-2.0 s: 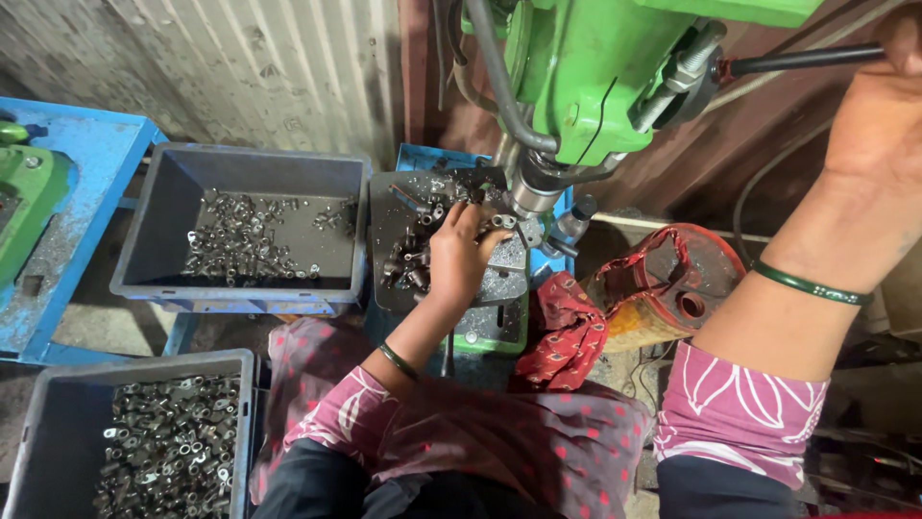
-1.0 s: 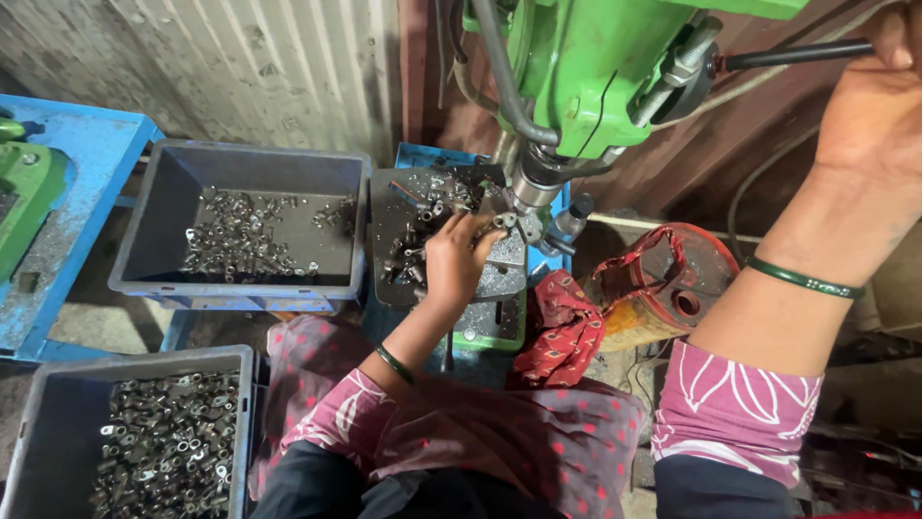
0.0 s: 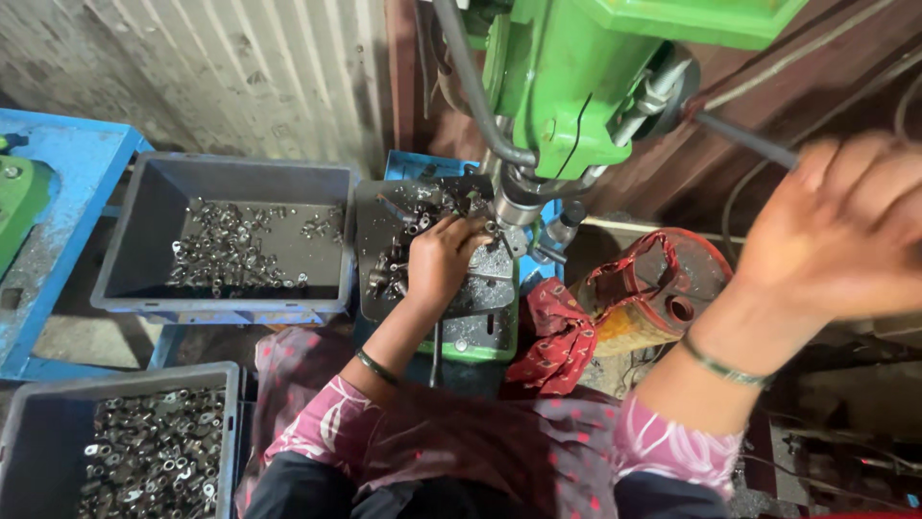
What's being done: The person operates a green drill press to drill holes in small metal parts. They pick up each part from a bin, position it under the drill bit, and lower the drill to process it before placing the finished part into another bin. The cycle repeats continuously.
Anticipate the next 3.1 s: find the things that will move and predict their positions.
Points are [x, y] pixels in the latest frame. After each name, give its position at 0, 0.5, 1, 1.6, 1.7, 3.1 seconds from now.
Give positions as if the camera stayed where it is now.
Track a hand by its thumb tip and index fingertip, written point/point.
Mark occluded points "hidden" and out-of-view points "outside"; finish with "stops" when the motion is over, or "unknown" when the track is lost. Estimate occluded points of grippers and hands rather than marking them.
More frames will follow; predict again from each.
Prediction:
black drill press feed lever: [764, 147] [766, 179] [798, 80] [770, 182] [768, 179] [796, 57]
right hand: outside/[867, 239] outside/[842, 277] outside/[908, 178] outside/[833, 274] outside/[834, 273] outside

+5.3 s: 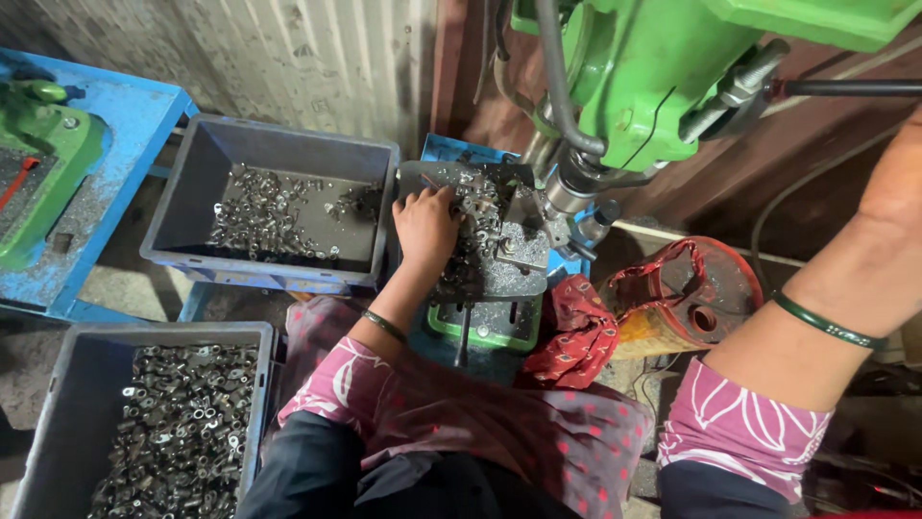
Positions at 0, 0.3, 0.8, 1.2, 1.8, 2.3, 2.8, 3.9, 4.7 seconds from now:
black drill press feed lever: hidden [856, 90] [847, 91] [851, 88] [847, 99] [816, 193] [848, 89] [846, 68] [812, 190]
small metal part with hole: hidden [482, 212] [523, 221] stops
left hand: [460, 215]/[448, 199] [477, 224]/[472, 206] [516, 226]/[511, 211] [514, 226]/[508, 213] [523, 226]/[517, 212] [521, 223]/[513, 208] [489, 206]/[483, 202] [521, 224]/[519, 212] [515, 221]/[516, 209]

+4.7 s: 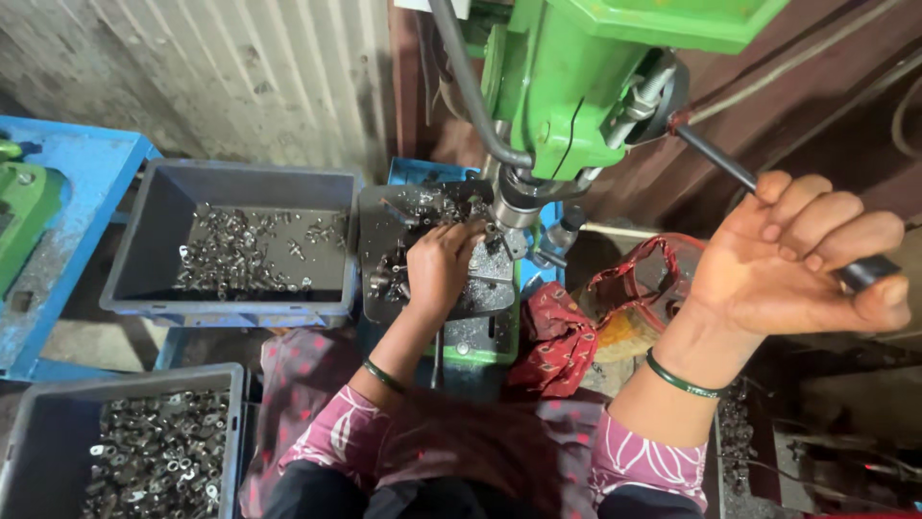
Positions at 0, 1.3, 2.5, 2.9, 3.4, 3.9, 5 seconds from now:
black drill press feed lever: [749, 182] [782, 75] [754, 75] [746, 178] [749, 189] [781, 55] [759, 160]
left hand: [481, 236]/[480, 224] [435, 266]/[426, 249] [485, 244]/[471, 221] [490, 242]/[471, 213] [489, 246]/[465, 202] [472, 223]/[463, 226] [488, 240]/[485, 224]
right hand: [913, 280]/[813, 266] outside/[875, 111] outside/[875, 108] outside/[828, 245] [917, 296]/[813, 272] outside/[919, 38] [920, 246]/[848, 231]

